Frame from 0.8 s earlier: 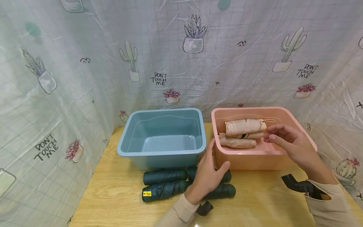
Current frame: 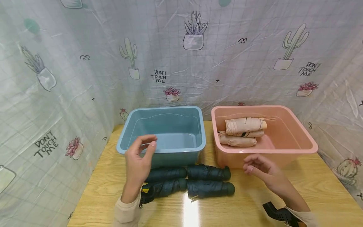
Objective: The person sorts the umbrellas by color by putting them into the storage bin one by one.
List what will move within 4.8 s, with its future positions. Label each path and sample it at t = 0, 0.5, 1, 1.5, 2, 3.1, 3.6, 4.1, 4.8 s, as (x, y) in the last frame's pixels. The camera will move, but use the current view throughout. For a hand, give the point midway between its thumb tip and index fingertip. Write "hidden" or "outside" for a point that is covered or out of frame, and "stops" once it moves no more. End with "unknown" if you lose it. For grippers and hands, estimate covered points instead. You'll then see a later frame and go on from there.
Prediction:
dark green folded umbrella: (211, 189) (211, 189) (211, 189) (208, 188) (208, 189) (207, 187) (205, 184) (203, 181) (196, 170)
left hand: (155, 141) (117, 135) stops
right hand: (246, 166) (230, 178) (226, 186) (225, 190) (226, 188) (222, 184) (221, 180) (220, 178) (216, 167)

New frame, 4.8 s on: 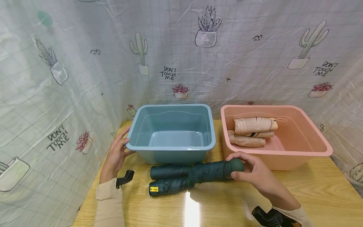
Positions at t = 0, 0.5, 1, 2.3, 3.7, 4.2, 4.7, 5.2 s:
dark green folded umbrella: (215, 172) (210, 152) (199, 129) (174, 112) (170, 127) (173, 129) (178, 133) (178, 133)
right hand: (227, 168) (223, 148) (212, 122) (176, 105) (174, 119) (179, 121) (179, 120) (180, 115)

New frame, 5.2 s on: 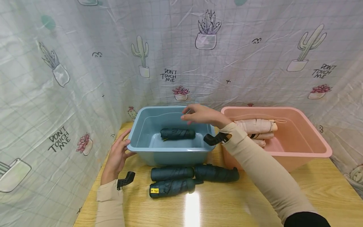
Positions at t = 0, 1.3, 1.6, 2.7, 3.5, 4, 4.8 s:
right hand: (181, 116) (241, 170) (241, 174) (231, 178) (229, 183) (229, 181) (230, 178)

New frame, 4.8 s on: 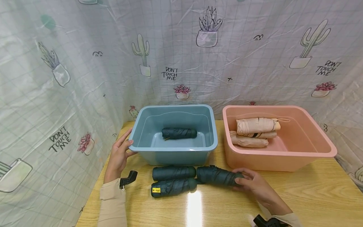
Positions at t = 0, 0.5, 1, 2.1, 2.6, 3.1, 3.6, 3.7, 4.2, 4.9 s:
dark green folded umbrella: (220, 177) (221, 177) (223, 175) (220, 165) (213, 147) (198, 128) (183, 117) (180, 117) (172, 125) (172, 135)
right hand: (232, 178) (236, 176) (238, 176) (236, 163) (231, 143) (213, 122) (191, 109) (187, 109) (173, 116) (171, 126)

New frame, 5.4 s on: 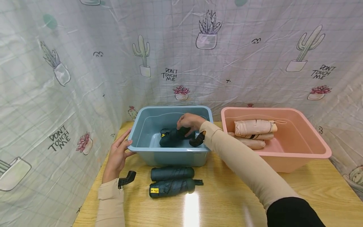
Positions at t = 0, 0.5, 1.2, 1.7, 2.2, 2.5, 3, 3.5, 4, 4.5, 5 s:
right hand: (175, 127) (178, 126) (180, 119) (189, 148) (192, 178) (190, 181) (188, 185) (187, 188) (182, 185) (179, 187) (179, 184)

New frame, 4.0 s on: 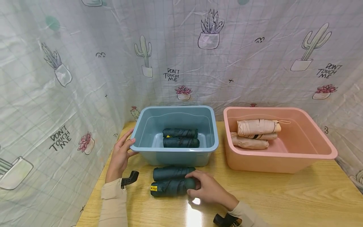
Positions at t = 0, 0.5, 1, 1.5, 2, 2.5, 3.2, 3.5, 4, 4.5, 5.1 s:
dark green folded umbrella with yellow tag: (173, 187) (171, 187) (171, 186) (172, 185) (174, 180) (175, 174) (177, 160) (178, 152) (179, 132) (179, 120) (175, 117)
right hand: (184, 186) (181, 188) (181, 184) (182, 183) (187, 176) (189, 171) (192, 156) (193, 148) (193, 126) (190, 115) (181, 111)

